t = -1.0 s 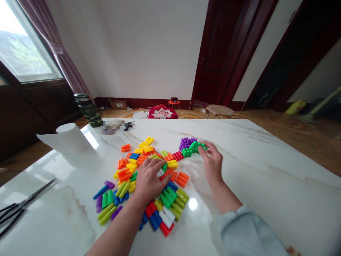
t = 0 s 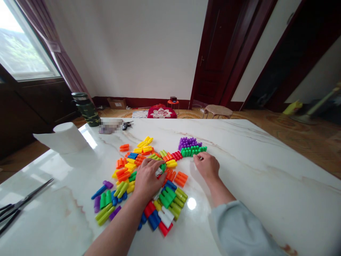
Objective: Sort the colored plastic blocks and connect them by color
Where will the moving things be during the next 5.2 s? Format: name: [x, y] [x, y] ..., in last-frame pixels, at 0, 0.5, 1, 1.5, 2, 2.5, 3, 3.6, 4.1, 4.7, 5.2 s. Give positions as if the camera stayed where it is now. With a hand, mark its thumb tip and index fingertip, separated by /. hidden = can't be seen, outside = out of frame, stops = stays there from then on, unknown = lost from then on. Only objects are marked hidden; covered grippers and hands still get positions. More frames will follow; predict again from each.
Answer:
green plastic block: [163, 168] [163, 167] [158, 165] [149, 158] [169, 167] [170, 166] [214, 148] [204, 153] stops
left hand: [164, 172]/[165, 163] [165, 172]/[169, 169] [158, 167]/[161, 165] [147, 158]/[146, 152] [167, 171]/[168, 168] [165, 168]/[167, 165] [157, 163]/[160, 159] [155, 162]/[158, 159] [150, 160]/[153, 156] [147, 162]/[148, 158] [147, 168]/[150, 161]
right hand: [196, 155]/[197, 160] [194, 157]/[193, 159] [176, 168]/[170, 160] [168, 173]/[165, 172] [167, 174]/[165, 164] [169, 170]/[169, 166] [215, 150]/[216, 147] [206, 156]/[205, 151] [194, 155]/[192, 153] [176, 167]/[170, 155] [174, 169]/[169, 165]

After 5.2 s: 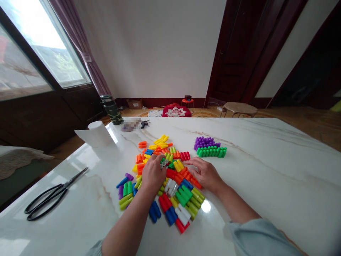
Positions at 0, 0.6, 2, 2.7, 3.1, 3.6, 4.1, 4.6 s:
green plastic block: [164, 163] [177, 164] [205, 157] stops
white plastic block: [162, 163] [172, 157] [153, 161] stops
green plastic block: hidden hidden hidden hidden [170, 166] [187, 167] [188, 165] [218, 156]
left hand: [163, 166]/[166, 158] [174, 158]/[176, 153] [171, 165]/[173, 163] [171, 167]/[175, 166] [167, 169]/[172, 163] [186, 169]/[182, 167] [185, 168]/[184, 167] [182, 164]/[184, 166]
right hand: [190, 169]/[184, 164] [186, 168]/[185, 155] [209, 158]/[209, 155] [209, 157]/[210, 155] [210, 154]/[211, 151] [187, 171]/[186, 165] [190, 166]/[188, 162] [221, 159]/[218, 155]

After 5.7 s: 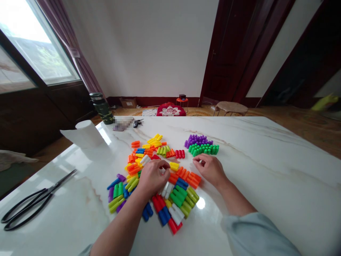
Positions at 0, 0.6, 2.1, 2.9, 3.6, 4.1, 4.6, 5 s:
green plastic block: [178, 196] [178, 196] [175, 166] [222, 146] [214, 151] stops
green plastic block: hidden hidden [159, 170] [161, 169] [163, 169] [172, 171] [189, 159] [199, 154]
left hand: [166, 171]/[169, 170] [165, 198]/[174, 181] [173, 168]/[170, 165] [171, 167]/[171, 163] [175, 166]/[173, 158] [159, 156]/[173, 151] [171, 170]/[179, 156] [172, 169]/[178, 156]
right hand: [196, 161]/[194, 162] [186, 205]/[174, 179] [177, 171]/[177, 164] [225, 150]/[227, 146] [220, 153]/[221, 150] [175, 182]/[171, 168] [191, 160]/[188, 154] [201, 155]/[201, 150]

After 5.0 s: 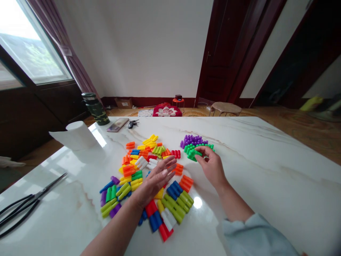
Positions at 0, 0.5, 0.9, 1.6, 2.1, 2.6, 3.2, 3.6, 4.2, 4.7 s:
left hand: [167, 170]/[173, 156] [175, 174]/[177, 163] [177, 175]/[178, 166] [177, 176]/[179, 168] [177, 177]/[179, 168] [178, 177]/[179, 169] [179, 183]/[185, 183] [159, 205]/[165, 186] [166, 245]/[163, 203] [166, 244]/[163, 203]
right hand: [196, 155]/[196, 150] [191, 157]/[190, 156] [198, 155]/[200, 156] [189, 164]/[186, 158] [189, 163]/[185, 158] [188, 162]/[189, 167] [188, 161]/[188, 163] [188, 160]/[188, 162] [193, 170]/[191, 168] [192, 200]/[194, 195]

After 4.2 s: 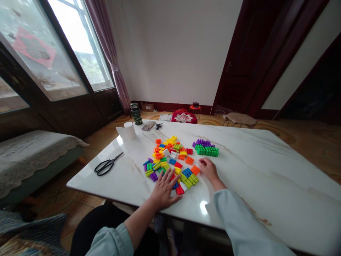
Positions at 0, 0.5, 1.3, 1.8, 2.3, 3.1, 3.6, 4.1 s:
lime green plastic block: [193, 179] [193, 179] [207, 168] [207, 158] [206, 157] [202, 155] stops
left hand: [180, 197]/[180, 176] [180, 196]/[180, 176] [181, 190]/[179, 170] [181, 189]/[179, 170] stops
right hand: [201, 163]/[199, 162] [197, 178]/[199, 177] [207, 170]/[209, 166] [208, 160]/[208, 155] [205, 158]/[207, 156] [201, 156]/[204, 154] [200, 166]/[201, 166] [190, 183]/[189, 180]

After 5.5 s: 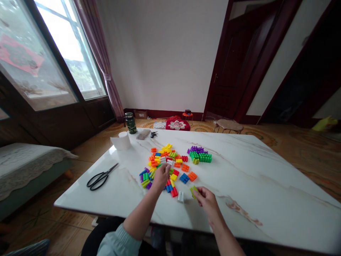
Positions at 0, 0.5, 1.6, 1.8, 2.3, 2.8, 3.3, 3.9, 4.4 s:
lime green plastic block: [194, 192] [177, 176] [204, 158] [208, 166] [203, 163] stops
left hand: [170, 165]/[171, 168] [176, 202]/[175, 183] [174, 200]/[175, 182] [175, 199]/[175, 182] [174, 199]/[175, 182] [174, 199]/[175, 182] [174, 198]/[175, 182] [176, 201]/[175, 182] [150, 183]/[153, 176]
right hand: [192, 190]/[193, 192] [181, 178]/[179, 175] [206, 160]/[205, 157] [211, 167]/[210, 165] [206, 164]/[205, 161] [205, 163]/[204, 161] [196, 165]/[194, 166] [201, 175]/[197, 174] [199, 177]/[196, 174]

